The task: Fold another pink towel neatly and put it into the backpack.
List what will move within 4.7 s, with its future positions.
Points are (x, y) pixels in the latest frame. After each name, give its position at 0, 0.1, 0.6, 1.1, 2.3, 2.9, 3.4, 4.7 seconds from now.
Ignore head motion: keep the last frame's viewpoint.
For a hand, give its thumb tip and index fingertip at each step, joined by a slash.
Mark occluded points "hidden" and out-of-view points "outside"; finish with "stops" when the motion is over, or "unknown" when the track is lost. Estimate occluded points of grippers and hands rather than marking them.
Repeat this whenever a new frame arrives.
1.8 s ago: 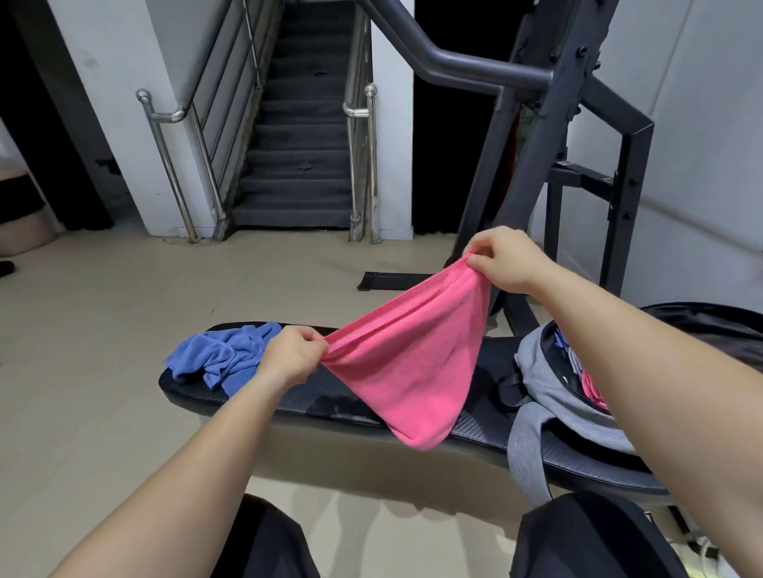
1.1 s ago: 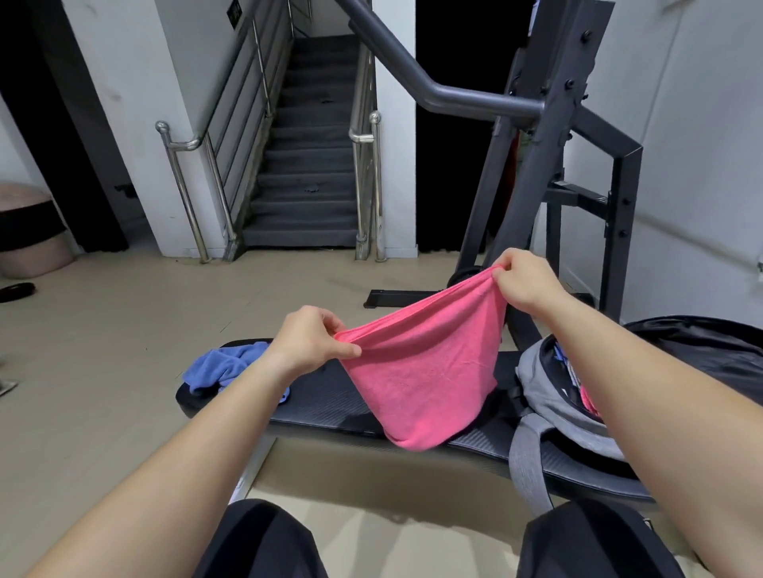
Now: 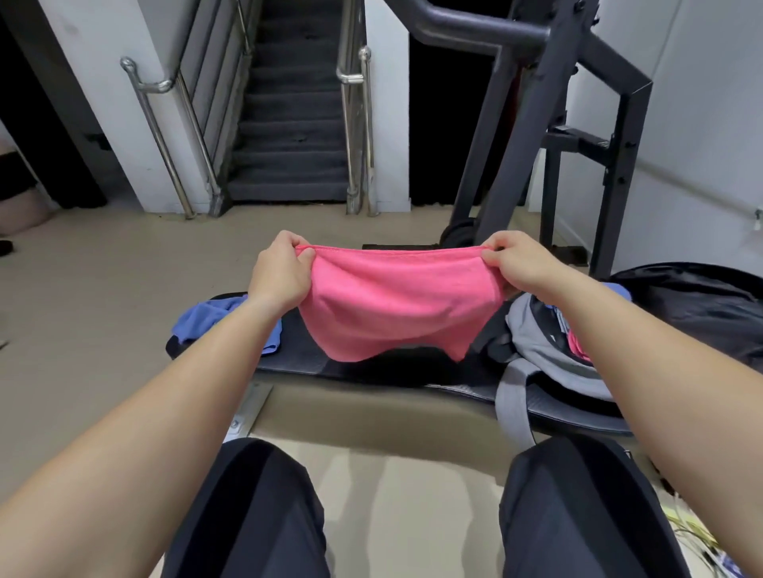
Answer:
pink towel: (399, 300) (401, 303) (407, 338) (403, 307) (405, 328) (406, 334) (407, 338) (379, 334)
left hand: (305, 246)/(303, 248) (306, 248)/(303, 249) (330, 267)/(328, 268) (339, 255)/(338, 257) (353, 346)/(352, 343) (361, 354)/(346, 358) (396, 331)/(385, 312) (363, 296)/(358, 292)
right hand: (485, 250)/(480, 260) (485, 251)/(480, 260) (471, 258)/(466, 263) (458, 248)/(452, 252) (467, 336)/(466, 335) (464, 347)/(469, 347) (410, 332)/(417, 310) (378, 345)/(381, 326)

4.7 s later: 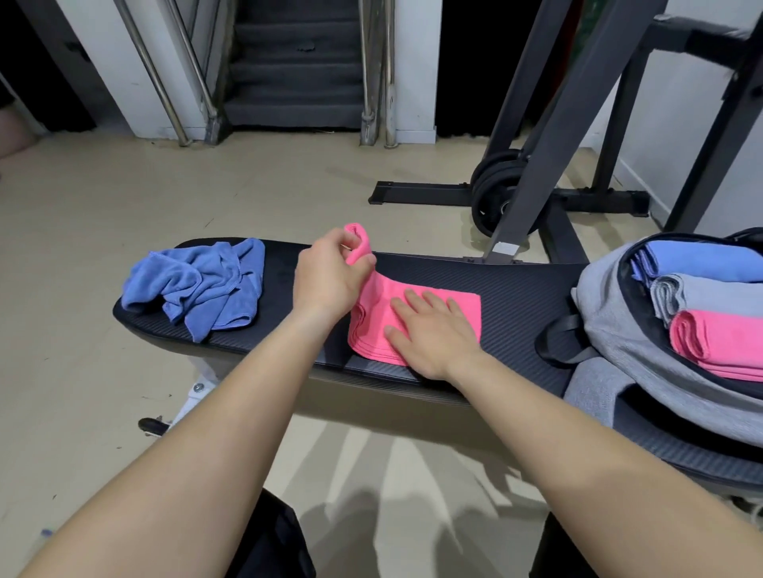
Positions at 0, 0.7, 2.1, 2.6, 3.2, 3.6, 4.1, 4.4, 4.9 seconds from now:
pink towel: (391, 310) (433, 314) (429, 322) (431, 322) (434, 322) (433, 317) (433, 315) (434, 316) (432, 322)
left hand: (368, 254)/(361, 248) (474, 328)/(467, 303) (421, 317)/(422, 331) (426, 325)/(426, 336) (438, 350)/(423, 334) (455, 378)/(440, 341) (460, 350)/(451, 341) (456, 343)/(449, 350) (424, 341)/(417, 306)
right hand: (388, 325)/(393, 296) (490, 327)/(488, 316) (423, 330)/(460, 336) (454, 336)/(440, 326) (460, 321)/(450, 318) (463, 311)/(472, 287) (473, 310)/(463, 292) (467, 310)/(442, 286) (440, 330)/(447, 292)

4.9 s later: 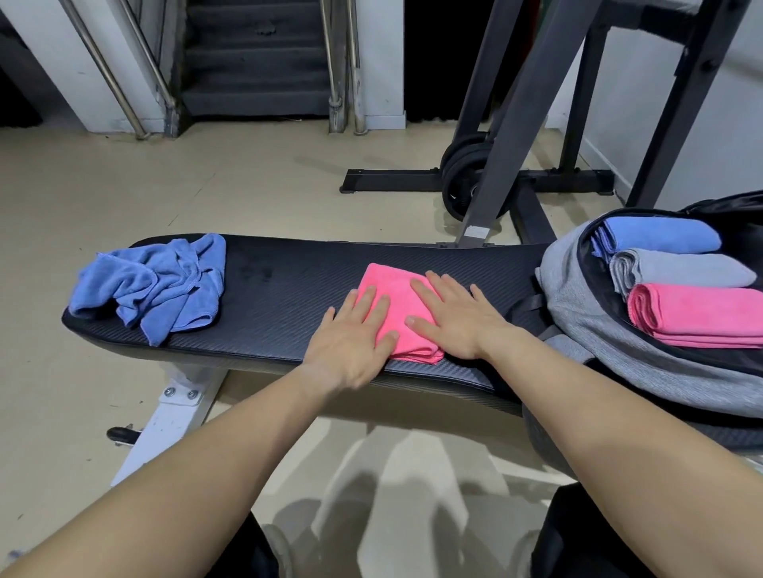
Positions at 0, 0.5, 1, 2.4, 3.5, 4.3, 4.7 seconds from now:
pink towel: (399, 310) (399, 330) (405, 324) (412, 330) (423, 336) (455, 353) (731, 269)
left hand: (392, 330)/(384, 295) (374, 309)/(369, 298) (370, 315)/(362, 298) (384, 347)/(373, 342) (408, 300)/(395, 279) (451, 350)/(423, 326) (692, 256)/(649, 232)
right hand: (407, 317)/(414, 279) (403, 320)/(421, 249) (427, 301)/(432, 292) (431, 305)/(460, 324) (427, 296)/(431, 272) (460, 360)/(472, 329) (731, 274)/(752, 250)

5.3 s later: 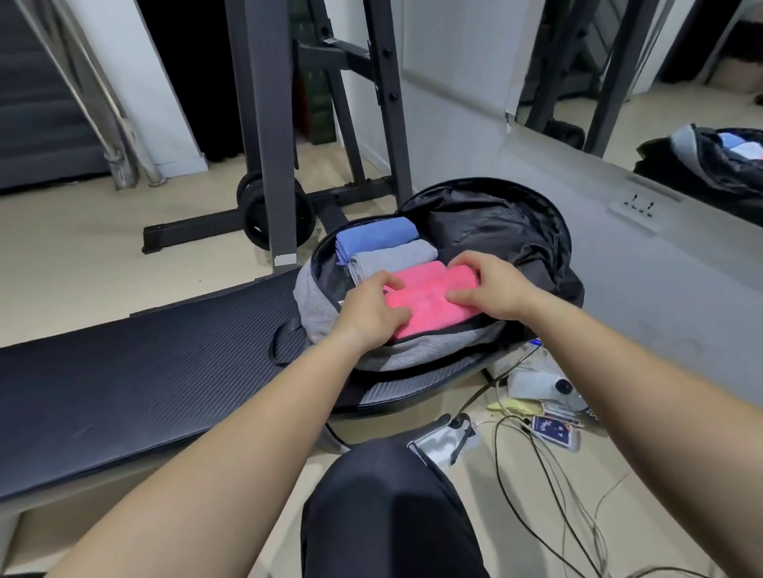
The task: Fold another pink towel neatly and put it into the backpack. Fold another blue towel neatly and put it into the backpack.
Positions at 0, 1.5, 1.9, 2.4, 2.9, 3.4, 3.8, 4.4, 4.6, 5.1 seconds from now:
pink towel: (432, 304) (425, 315) (425, 320) (415, 326) (392, 315) stops
left hand: (410, 311)/(400, 287) (413, 301)/(411, 283) (423, 327)/(415, 289) (386, 282)/(373, 254) (288, 271)/(278, 254) outside outside outside (55, 437)/(78, 423) (118, 428)/(100, 403)
right hand: (446, 297)/(448, 272) (427, 298)/(419, 270) (433, 324)/(420, 288) (397, 291)/(398, 258) (317, 271)/(327, 247) outside outside (31, 453)/(43, 438) (127, 403)/(150, 406) (185, 361)/(186, 372)

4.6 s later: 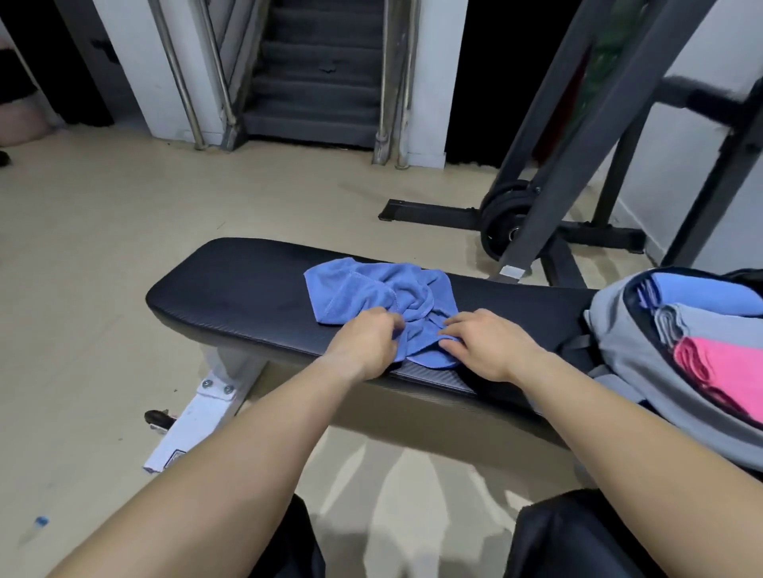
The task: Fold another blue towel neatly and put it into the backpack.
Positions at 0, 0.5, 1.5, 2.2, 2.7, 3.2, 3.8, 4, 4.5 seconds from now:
blue towel: (387, 305) (406, 315) (415, 260) (419, 314) (405, 337) (416, 333) (456, 308) (469, 300) (428, 319)
left hand: (388, 336)/(397, 334) (445, 356)/(421, 328) (359, 181)/(354, 191) (418, 232)/(420, 242) (464, 304)/(441, 278) (452, 311)/(472, 314) (417, 305)/(425, 311) (395, 285)/(399, 290) (448, 294)/(449, 302)
right hand: (440, 338)/(443, 349) (497, 328)/(488, 337) (551, 216)/(562, 228) (545, 248)/(545, 261) (464, 294)/(469, 309) (495, 310)/(471, 271) (540, 212)/(522, 220) (565, 225)/(552, 232) (447, 301)/(449, 298)

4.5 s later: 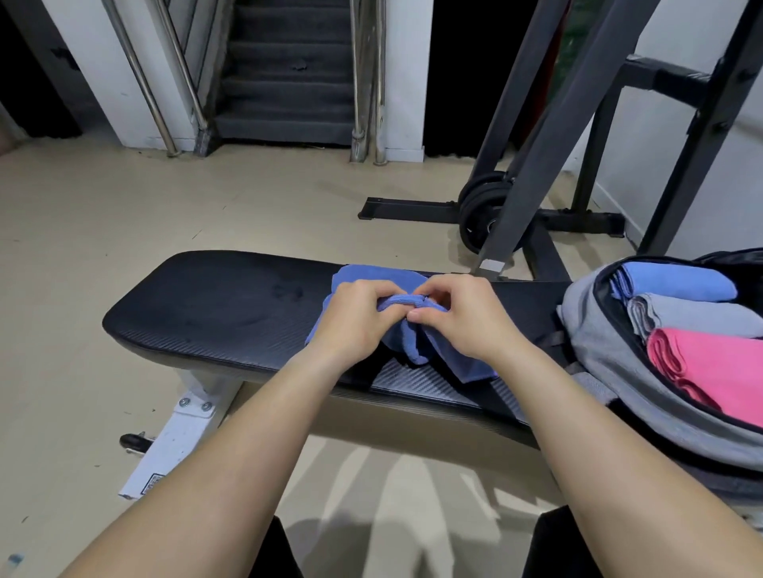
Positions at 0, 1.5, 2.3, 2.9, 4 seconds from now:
blue towel: (405, 322) (429, 319) (422, 320) (419, 322) (425, 324)
left hand: (409, 302)/(411, 310) (412, 295)/(411, 300) (383, 317)/(411, 299) (396, 305)/(390, 314) (408, 289)/(410, 300)
right hand: (409, 309)/(411, 306) (440, 309)/(438, 291) (437, 302)/(441, 301) (422, 319)/(424, 317) (415, 305)/(405, 306)

